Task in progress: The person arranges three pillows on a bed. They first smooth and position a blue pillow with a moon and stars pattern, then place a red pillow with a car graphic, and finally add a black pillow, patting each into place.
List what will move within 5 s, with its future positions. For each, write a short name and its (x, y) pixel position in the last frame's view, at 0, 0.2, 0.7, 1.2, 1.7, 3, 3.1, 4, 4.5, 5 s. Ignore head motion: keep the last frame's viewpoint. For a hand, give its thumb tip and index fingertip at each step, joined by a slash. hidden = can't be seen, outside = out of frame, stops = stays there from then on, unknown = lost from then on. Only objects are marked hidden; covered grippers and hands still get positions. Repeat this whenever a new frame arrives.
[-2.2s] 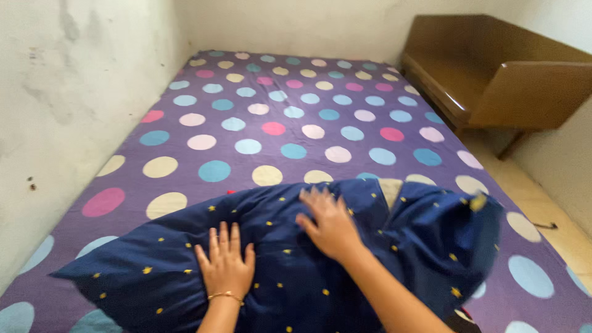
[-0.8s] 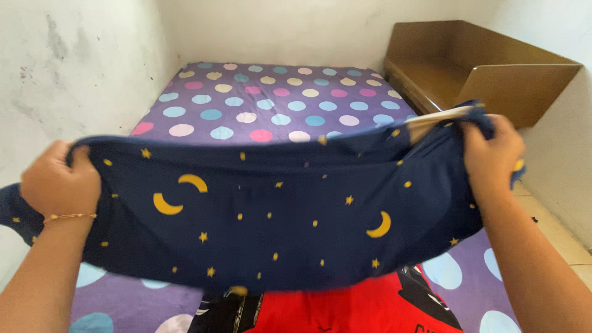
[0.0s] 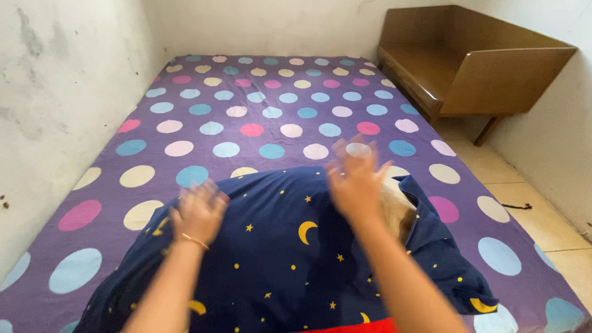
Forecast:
blue moon-and-stars pillow: (287, 252) (291, 264) (289, 253) (295, 237) (297, 232) (285, 244) (282, 242) (294, 265) (277, 254) (293, 243)
left hand: (224, 200)/(209, 184) (242, 246)/(228, 225) (261, 218)/(242, 206) (379, 213)/(366, 190) (391, 233)/(382, 202) (394, 246)/(391, 214) (382, 256)/(380, 230) (301, 248)/(287, 222) (222, 218)/(197, 200) (212, 207)/(221, 193)
right hand: (334, 174)/(340, 154) (309, 226)/(318, 204) (411, 217)/(408, 204) (424, 206)/(425, 189) (405, 176)/(398, 172) (404, 211)/(408, 221) (397, 204)/(396, 208) (320, 202)/(327, 182) (297, 225)/(301, 199) (357, 187)/(370, 167)

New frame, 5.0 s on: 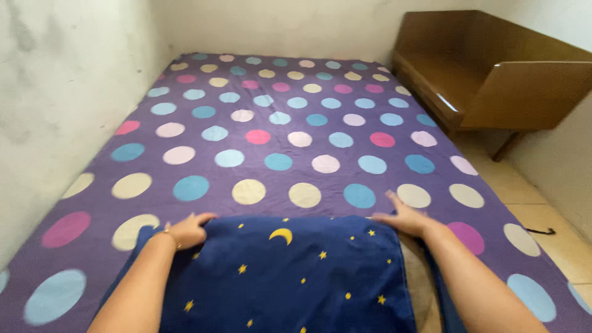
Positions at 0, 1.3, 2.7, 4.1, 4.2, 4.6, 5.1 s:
blue moon-and-stars pillow: (296, 282) (268, 251) (265, 289) (272, 305) (273, 306) (266, 307) (268, 290)
left hand: (202, 237)/(213, 218) (67, 205)/(81, 167) (123, 246)/(88, 228) (196, 241)/(186, 226) (163, 241)/(148, 222) outside/(159, 265) (133, 232)/(133, 217)
right hand: (371, 217)/(385, 191) (468, 199)/(483, 167) (358, 223)/(369, 201) (347, 223)/(351, 199) (380, 217)/(386, 192) (425, 273)/(390, 228) (453, 189)/(444, 170)

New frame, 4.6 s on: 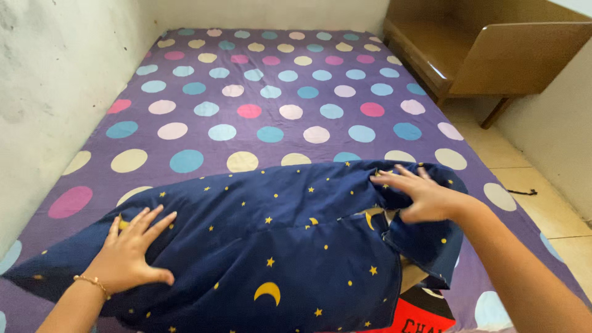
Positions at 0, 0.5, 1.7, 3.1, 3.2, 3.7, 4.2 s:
blue moon-and-stars pillow: (264, 245) (265, 229) (279, 233) (265, 190) (257, 161) (274, 221) (284, 207)
left hand: (175, 274)/(171, 212) (148, 181)/(147, 168) (265, 231)/(253, 211) (26, 166)/(30, 163) outside outside (261, 194)/(244, 172)
right hand: (402, 217)/(374, 181) (427, 142)/(419, 124) (272, 194)/(282, 166) (553, 81)/(534, 80) (559, 88)/(556, 83) (538, 103)/(549, 92) (317, 137)/(328, 118)

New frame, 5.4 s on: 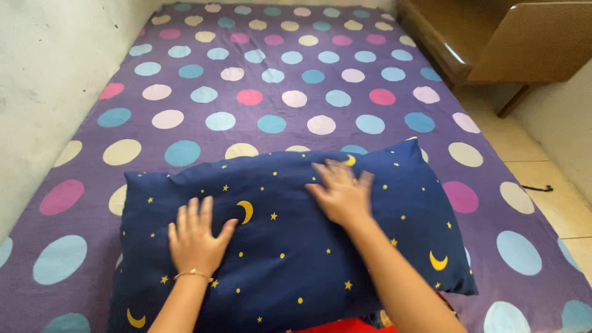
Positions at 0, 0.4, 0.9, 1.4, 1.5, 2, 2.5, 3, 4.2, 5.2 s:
blue moon-and-stars pillow: (291, 240) (285, 234) (259, 185) (96, 203) (107, 227) (101, 210) stops
red car-graphic pillow: (342, 327) (342, 327) (342, 327) (342, 327) (342, 327) (301, 234) (307, 276) (322, 297) (337, 303) (323, 287)
left hand: (229, 225)/(204, 201) (148, 239)/(129, 253) (7, 197)/(17, 212) outside outside (224, 249)/(206, 225) (241, 261)/(224, 232) (249, 264)/(208, 238) (287, 245)/(270, 224) (269, 231)/(254, 210)
right hand: (314, 190)/(323, 167) (409, 202)/(411, 206) (367, 53)/(375, 50) (188, 62)/(199, 58) (189, 92)/(205, 82) (246, 206)/(251, 187) (338, 216)/(356, 198) (380, 254)/(397, 229) (319, 266)/(333, 241) (359, 225)/(374, 209)

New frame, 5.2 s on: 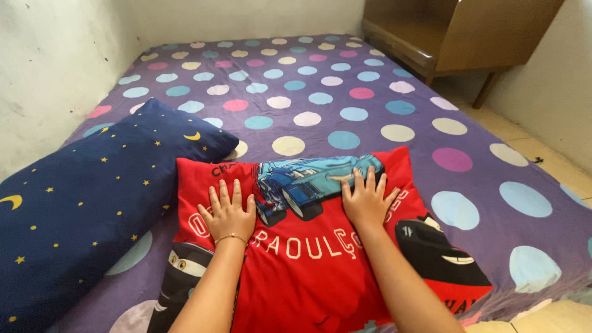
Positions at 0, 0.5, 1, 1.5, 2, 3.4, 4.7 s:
red car-graphic pillow: (310, 240) (311, 240) (310, 234) (289, 194) (278, 218) (289, 227) (286, 224)
left hand: (252, 200)/(235, 182) (234, 194)/(203, 187) (212, 179)/(215, 193) (152, 207)/(153, 186) (126, 238)/(120, 210) (284, 206)/(266, 181) (184, 184)/(171, 173)
right hand: (342, 181)/(355, 166) (323, 181)/(335, 164) (387, 168)/(399, 164) (433, 169)/(448, 142) (315, 142)/(324, 114) (343, 170)/(354, 155) (280, 176)/(287, 163)

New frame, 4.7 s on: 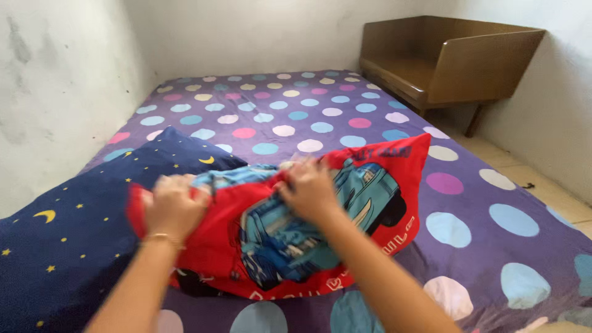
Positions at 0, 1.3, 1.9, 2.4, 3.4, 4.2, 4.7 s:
left hand: (200, 190)/(189, 181) (194, 178)/(219, 171) (197, 201)/(225, 195) (213, 171)/(223, 178) (247, 195)/(234, 177) (255, 199)/(238, 181) (260, 180)/(239, 162)
right hand: (286, 184)/(293, 172) (405, 158)/(377, 163) (354, 178)/(327, 182) (354, 161)/(342, 161) (307, 188)/(319, 158) (301, 180)/(308, 152) (322, 197)/(329, 177)

